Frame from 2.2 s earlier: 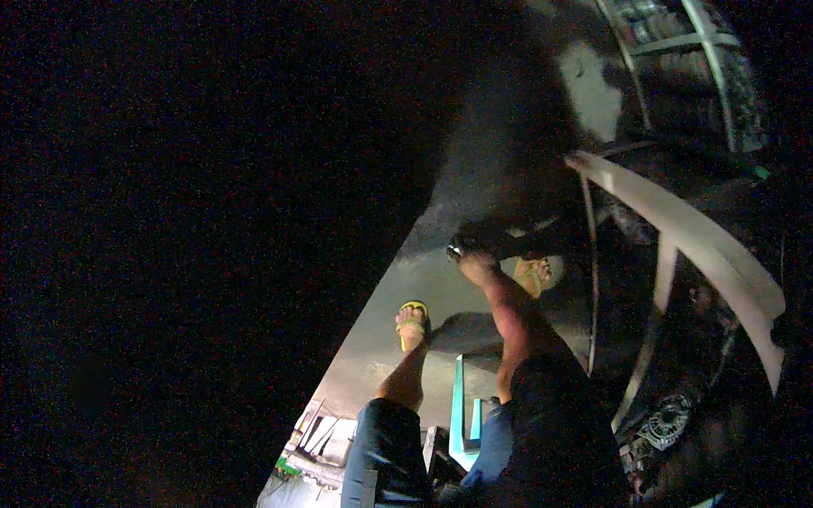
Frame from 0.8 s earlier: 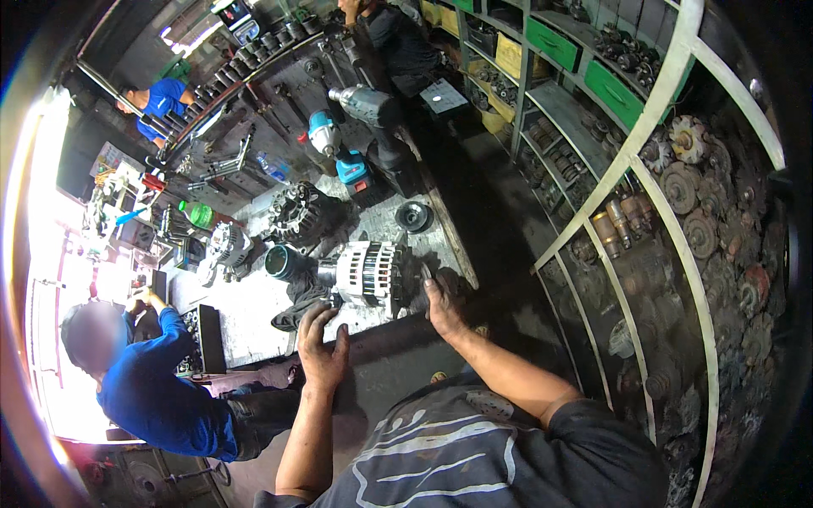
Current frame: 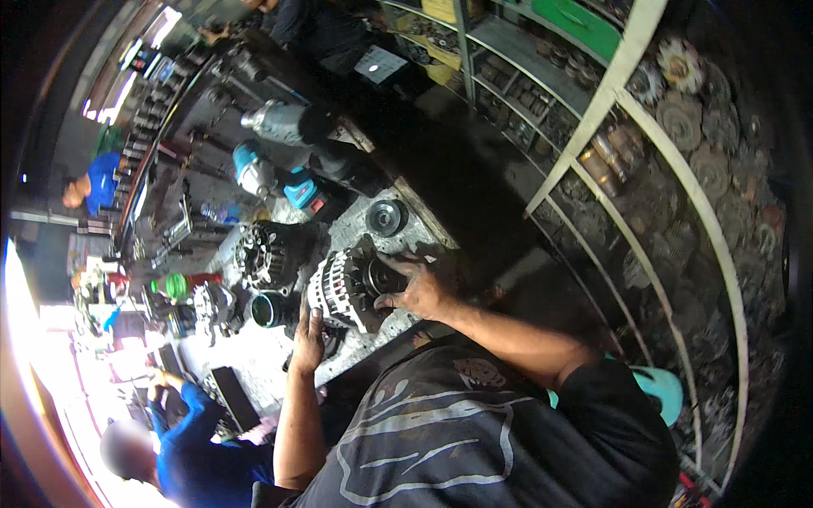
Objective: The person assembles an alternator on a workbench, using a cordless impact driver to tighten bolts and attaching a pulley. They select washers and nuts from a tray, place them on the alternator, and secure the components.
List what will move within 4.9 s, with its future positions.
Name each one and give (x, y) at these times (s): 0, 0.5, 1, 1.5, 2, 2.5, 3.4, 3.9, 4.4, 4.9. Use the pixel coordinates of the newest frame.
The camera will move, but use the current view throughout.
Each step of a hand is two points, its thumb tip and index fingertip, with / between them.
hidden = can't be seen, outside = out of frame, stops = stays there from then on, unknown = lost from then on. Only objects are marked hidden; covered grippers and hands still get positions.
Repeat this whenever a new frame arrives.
silver alternator with black pulley: (349, 287) (346, 289) (346, 286) (343, 280) (343, 280) (345, 282) (389, 288) stops
dark steel shaft nut: hidden hidden hidden (421, 253) (393, 247) (395, 247) hidden hidden (535, 258) (520, 287)
left hand: (317, 311)/(312, 294) (307, 311)/(309, 305) (385, 299)/(369, 246) (389, 276)/(364, 239) (381, 270)/(369, 239) (389, 269)/(377, 244) (349, 357)/(310, 339) (229, 422)/(220, 419) (238, 402)/(239, 400) (226, 406)/(223, 403)
right hand: (374, 311)/(379, 253) (363, 310)/(374, 252) (392, 292)/(387, 253) (407, 255)/(406, 242) (394, 262)/(384, 241) (399, 264)/(387, 239) (455, 260)/(442, 249) (496, 240)/(488, 222) (537, 246)/(534, 247) (517, 277)/(520, 274)

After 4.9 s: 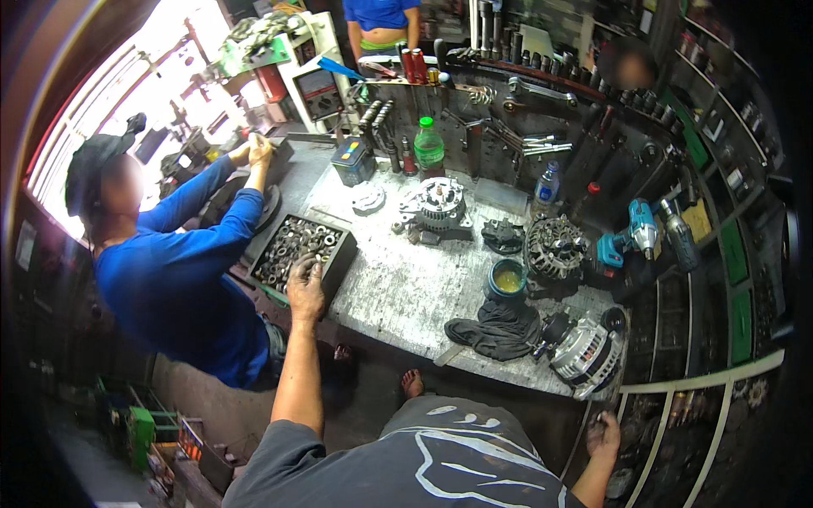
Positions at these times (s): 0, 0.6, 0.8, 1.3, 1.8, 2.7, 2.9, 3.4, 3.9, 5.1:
dark steel shaft nut: (597, 420) (562, 417) (549, 415) (515, 409) (507, 403) hidden hidden hidden hidden (491, 410)
shiny metal spacer ring: hidden (315, 295) (291, 282) (268, 277) (271, 278) (268, 274) (262, 275) (256, 274) (252, 273) hidden
left hand: (320, 264)/(317, 259) (310, 299)/(309, 287) (282, 288)/(286, 276) (269, 276)/(267, 269) (278, 278)/(277, 270) (268, 274)/(268, 265) (262, 272)/(262, 265) (254, 274)/(254, 265) (255, 273)/(251, 262) (332, 263)/(341, 250)
right hand: (604, 413)/(605, 413) (572, 425)/(568, 422) (549, 422)/(546, 419) (509, 412)/(510, 404) (503, 402)/(502, 396) (506, 421)/(508, 418) (511, 421)/(514, 420) (506, 422)/(512, 419) (500, 434)/(506, 435) (489, 406)/(489, 402)

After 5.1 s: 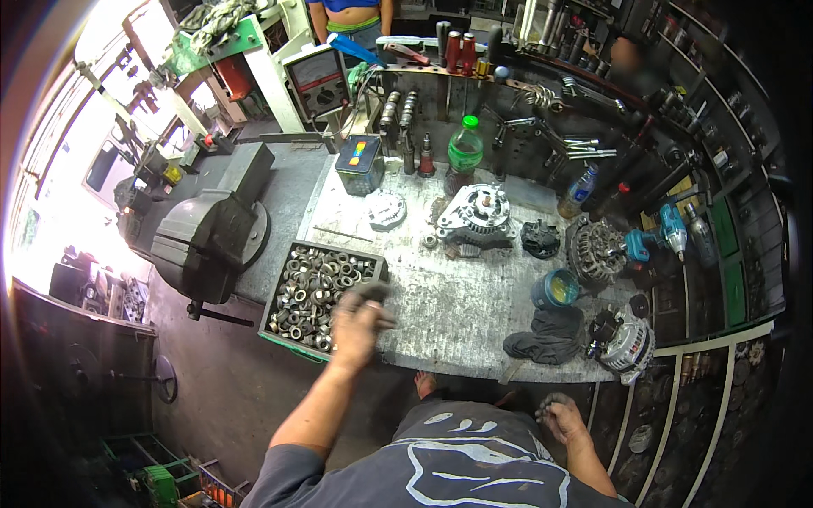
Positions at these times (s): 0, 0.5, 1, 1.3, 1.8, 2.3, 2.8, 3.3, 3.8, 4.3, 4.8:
silver alternator with black pulley: (625, 344) (625, 344) (623, 340) (611, 335) (611, 337) (612, 336) (618, 339) stops
dark steel shaft nut: (549, 409) (577, 383) hidden hidden hidden hidden hidden hidden hidden hidden hidden
shiny metal spacer ring: hidden hidden hidden hidden hidden hidden (642, 359) (606, 375) (333, 316) stops
left hand: (376, 304)/(381, 284) (602, 347)/(598, 336) (615, 353)/(628, 318) (612, 357)/(621, 319) (611, 356)/(625, 317) (629, 368)/(643, 339) (629, 366)/(643, 339) (601, 384)/(612, 369) (343, 324)/(336, 315) (336, 322)/(326, 318) (335, 323)/(328, 316)
right hand: (546, 406)/(545, 402) (564, 390)/(576, 368) (620, 362)/(621, 354) (613, 354)/(616, 345) (617, 355)/(619, 343) (616, 359)/(620, 344) (643, 361)/(637, 354) (614, 373)/(602, 360) (423, 345)/(423, 341) (386, 267)/(383, 257) (390, 264)/(382, 263)

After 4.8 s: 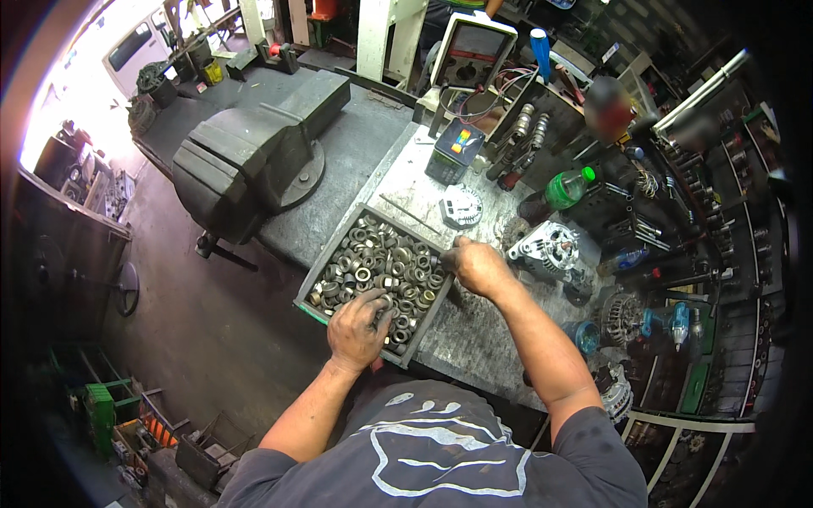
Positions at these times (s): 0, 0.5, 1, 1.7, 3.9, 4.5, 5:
shiny metal spacer ring: (384, 304) (382, 304) hidden hidden (313, 301) (300, 290) (303, 292)
left hand: (389, 314)/(385, 305) (387, 309)/(385, 298) (358, 296)/(356, 286) (507, 342)/(502, 337) (330, 291)/(321, 286) (318, 283)/(314, 280) (321, 283)/(315, 279)
right hand: (454, 265)/(443, 261) (442, 260)/(437, 257) (645, 384)/(650, 375) (596, 403)/(600, 394) (396, 287)/(396, 264) (370, 268)/(370, 245) (388, 274)/(387, 265)

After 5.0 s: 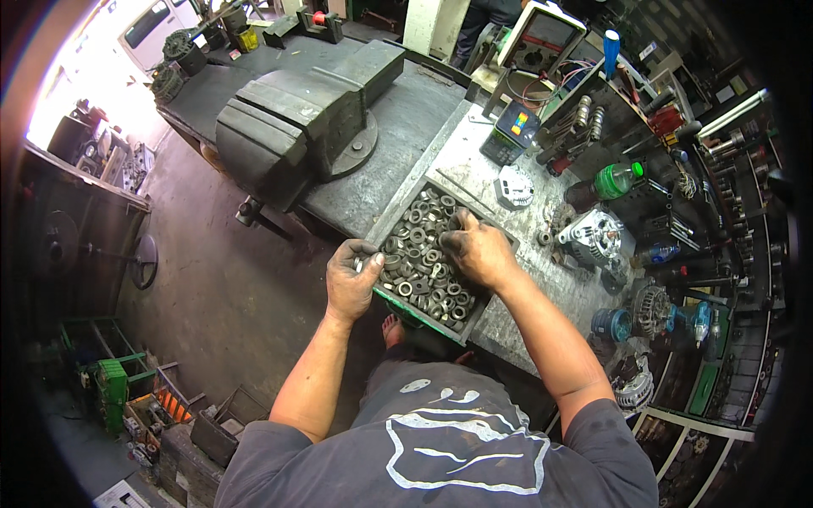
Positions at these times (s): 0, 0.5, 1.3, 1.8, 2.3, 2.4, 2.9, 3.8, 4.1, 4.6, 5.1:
grey steel washer: hidden hidden hidden hidden (447, 214) (453, 228) (473, 232) (627, 409) hidden hidden hidden
left hand: (380, 256)/(373, 251) (382, 257)/(375, 252) (384, 258)/(377, 254) (383, 258)/(375, 253) (382, 258)/(375, 254) (381, 258)/(375, 253) (394, 260)/(386, 253) (593, 367)/(614, 349) (601, 372)/(618, 340) (623, 388)/(650, 367) (629, 399)/(637, 388)
right hand: (447, 250)/(445, 240) (437, 226)/(437, 226) (445, 242)/(441, 237) (431, 227)/(434, 227) (452, 216)/(449, 217) (458, 227)/(458, 225) (468, 253)/(471, 230) (626, 408)/(629, 402) (615, 396)/(619, 386) (620, 392)/(623, 382) (617, 402)/(619, 389)

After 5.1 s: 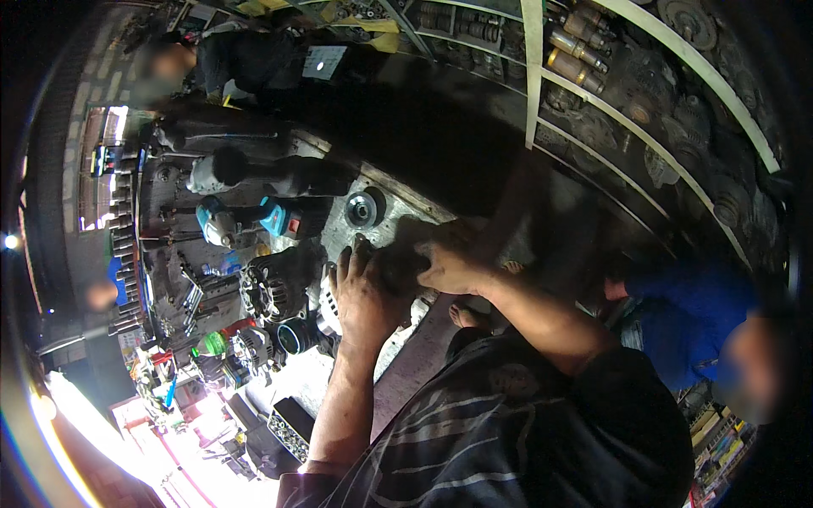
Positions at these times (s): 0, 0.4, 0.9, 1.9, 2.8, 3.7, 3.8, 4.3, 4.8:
left hand: (403, 277)/(387, 252) (408, 277)/(383, 248) (411, 278)/(390, 247) (415, 275)/(388, 244) (412, 274)/(389, 245) (414, 280)/(395, 248) (417, 280)/(399, 250) (418, 282)/(406, 260) (415, 279)/(406, 262)
right hand: (423, 276)/(417, 252) (415, 255)/(413, 243) (410, 258)/(403, 243) (408, 252)/(416, 246) (410, 260)/(417, 241) (422, 264)/(422, 240) (432, 268)/(425, 246) (451, 266)/(445, 247) (303, 186)/(290, 140)

